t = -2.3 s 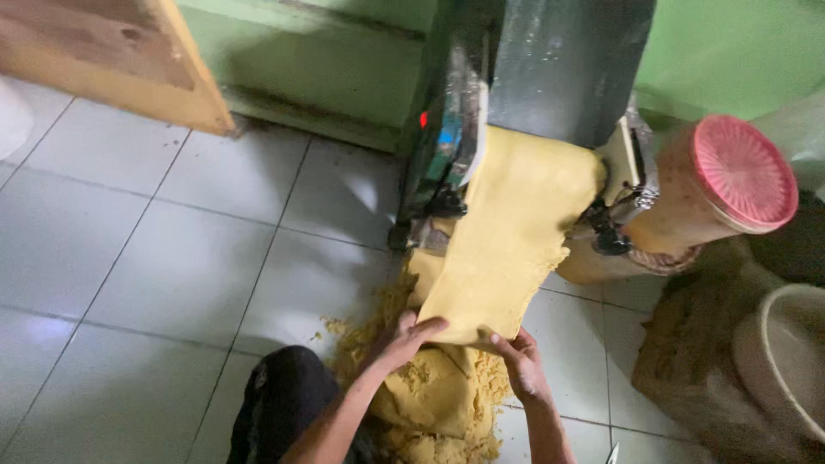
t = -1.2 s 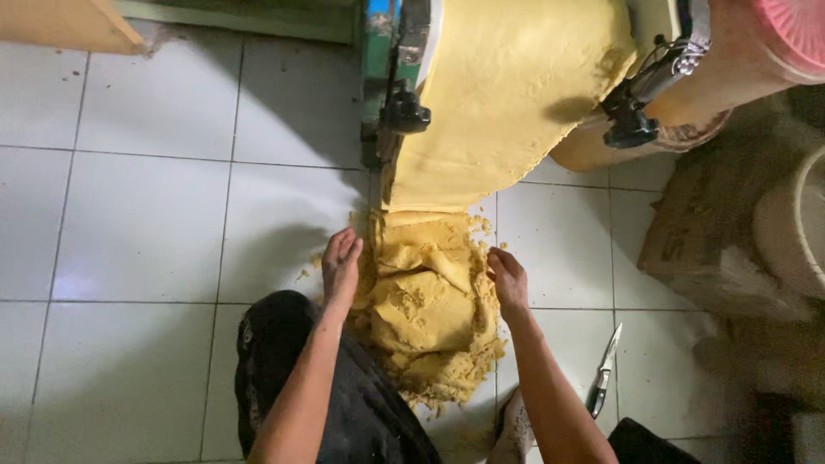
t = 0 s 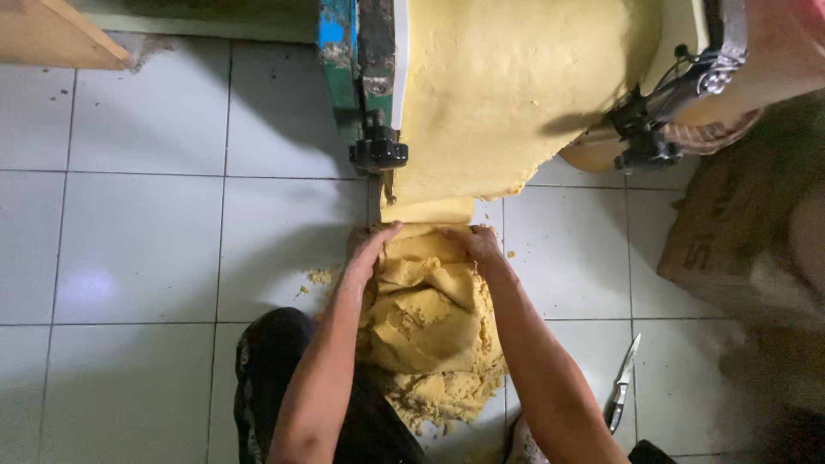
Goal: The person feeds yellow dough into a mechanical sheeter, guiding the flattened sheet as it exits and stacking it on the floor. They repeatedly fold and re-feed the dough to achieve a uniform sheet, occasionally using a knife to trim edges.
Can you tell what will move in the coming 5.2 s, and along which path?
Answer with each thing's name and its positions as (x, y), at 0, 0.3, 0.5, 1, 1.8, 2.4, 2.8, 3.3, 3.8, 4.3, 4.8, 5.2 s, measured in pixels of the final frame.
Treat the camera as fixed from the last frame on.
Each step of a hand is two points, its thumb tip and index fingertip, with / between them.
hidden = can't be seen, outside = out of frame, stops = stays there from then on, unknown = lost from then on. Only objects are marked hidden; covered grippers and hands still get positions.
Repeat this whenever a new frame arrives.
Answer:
folded yellow dough sheet: (427, 236) (428, 240) (435, 245) (447, 344) (444, 304) (432, 305) (445, 336) (449, 344) (443, 359) outside outside (476, 432)
black sheeter adjustment knob: (379, 152) (379, 152) (379, 152) (379, 152) (379, 152) (379, 152) (379, 152) (379, 152) (379, 152) (379, 152) (379, 152) (425, 170)
left hand: (399, 225)/(394, 224) (404, 243)/(373, 229) (404, 259)/(388, 233) (396, 350)/(432, 337) (434, 299)/(425, 268) (408, 296)/(398, 267) (449, 334)/(445, 277) (444, 386)/(410, 327) (435, 409)/(445, 385) (507, 398)/(522, 373) (454, 350)/(426, 309) (411, 106)/(436, 147)
right hand: (445, 234)/(452, 235) (447, 241)/(455, 232) (464, 255)/(471, 223) (481, 366)/(472, 340) (447, 263)/(457, 231) (441, 249)/(441, 245) (503, 289)/(491, 273) (507, 304)/(504, 286) (476, 392)/(465, 376) (643, 463)/(630, 427) (457, 367)/(457, 343) (453, 356)/(460, 334)

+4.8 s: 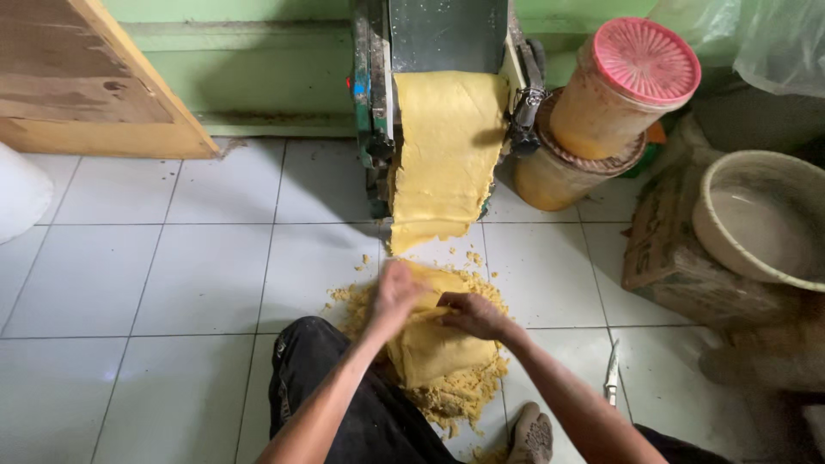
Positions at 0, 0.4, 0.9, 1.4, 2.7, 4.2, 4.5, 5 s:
folded yellow dough sheet: (436, 329) (437, 334) (436, 331) (437, 330) (428, 326) (431, 285) (429, 265) (432, 237)
black sheeter adjustment knob: (379, 147) (394, 161) (389, 154) (385, 146) (374, 147) stops
left hand: (424, 280)/(407, 264) (381, 121)/(402, 154) (379, 148)/(369, 138) (403, 136)/(377, 135) (412, 323)/(408, 313) (427, 227)/(423, 217) (426, 173)/(421, 156) (432, 120)/(439, 99)
right hand: (437, 319)/(439, 309) (435, 318)/(442, 307) (438, 320)/(445, 307) (436, 320)/(446, 307) (440, 324)/(437, 303) (452, 230)/(446, 206) (458, 184)/(456, 156) (470, 120)/(465, 87)

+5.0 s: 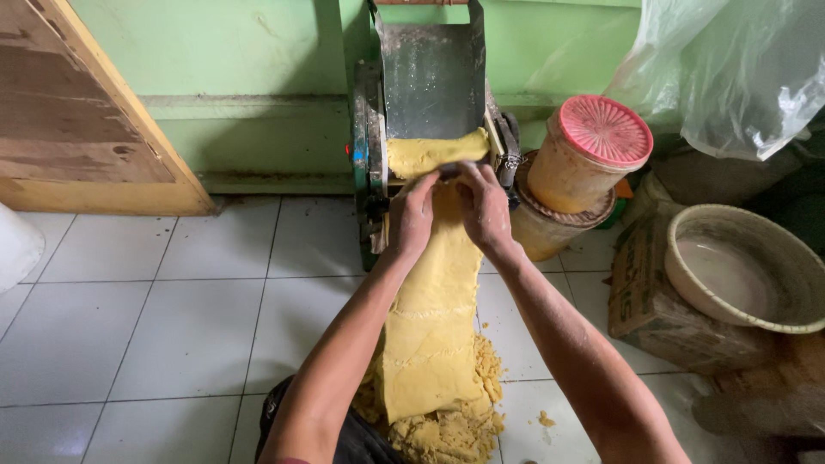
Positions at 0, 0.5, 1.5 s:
folded yellow dough sheet: (433, 296) (428, 222) (427, 237)
left hand: (429, 185)/(436, 167) (425, 135)/(425, 129) (391, 101)/(392, 82)
right hand: (465, 186)/(459, 158) (460, 141)/(459, 129) (471, 124)/(464, 109)

